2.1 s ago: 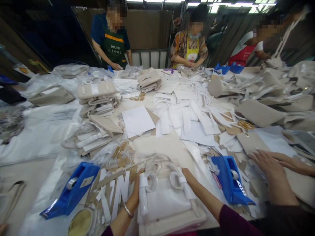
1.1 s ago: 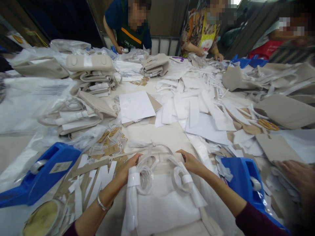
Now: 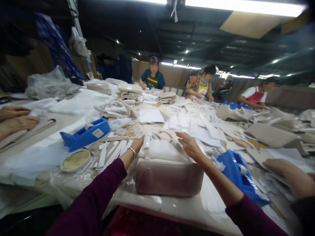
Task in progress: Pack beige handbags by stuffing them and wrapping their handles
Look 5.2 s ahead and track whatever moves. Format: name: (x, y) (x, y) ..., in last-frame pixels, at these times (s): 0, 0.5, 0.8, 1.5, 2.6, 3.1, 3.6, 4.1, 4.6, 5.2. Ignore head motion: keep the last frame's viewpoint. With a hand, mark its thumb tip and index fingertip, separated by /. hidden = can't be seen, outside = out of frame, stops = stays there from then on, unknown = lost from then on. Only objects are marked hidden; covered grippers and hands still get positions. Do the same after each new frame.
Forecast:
right hand: (180, 139)/(175, 133) (166, 157)/(164, 144) (192, 143)/(188, 140) (184, 152)/(181, 148) (182, 144)/(182, 144) (183, 144)/(184, 144) (191, 159)/(186, 154) (187, 158)/(182, 154) (188, 165)/(184, 162) (194, 159)/(192, 162)

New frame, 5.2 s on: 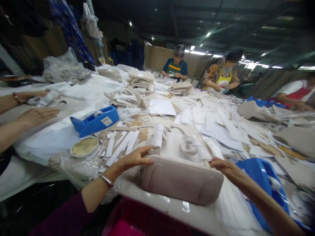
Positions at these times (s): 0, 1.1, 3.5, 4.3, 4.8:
beige handbag with wrapped handles: (181, 167) (172, 169) (193, 166) (183, 168) (179, 167)
left hand: (154, 162)/(161, 152) (144, 159)/(145, 149) unknown
right hand: (212, 163)/(208, 166) (166, 174)/(162, 161) (226, 171)/(216, 164) (206, 169)/(203, 170) (197, 162)/(198, 167)

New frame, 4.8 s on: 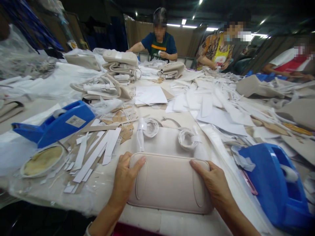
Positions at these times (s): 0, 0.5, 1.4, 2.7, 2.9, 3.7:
left hand: (143, 158)/(141, 164) (143, 162)/(150, 155) (164, 167)/(169, 155) (152, 128)/(148, 129) stops
right hand: (193, 161)/(194, 165) (191, 159)/(200, 148) (172, 157)/(168, 149) (156, 121)/(151, 119) (148, 119)/(153, 121) (148, 117)/(149, 122)

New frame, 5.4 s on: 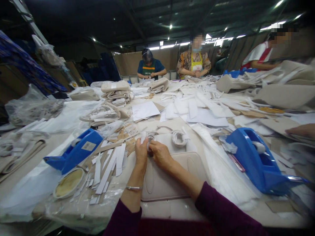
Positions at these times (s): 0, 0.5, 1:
right hand: (155, 151)/(149, 153) (165, 161)/(164, 159) (172, 162)/(165, 156)

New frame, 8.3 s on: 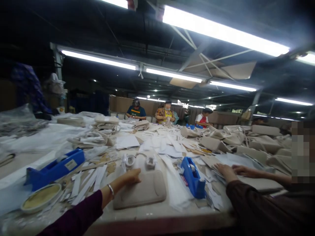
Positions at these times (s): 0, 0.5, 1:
beige handbag with wrapped handles: (140, 184) (142, 174) (141, 176)

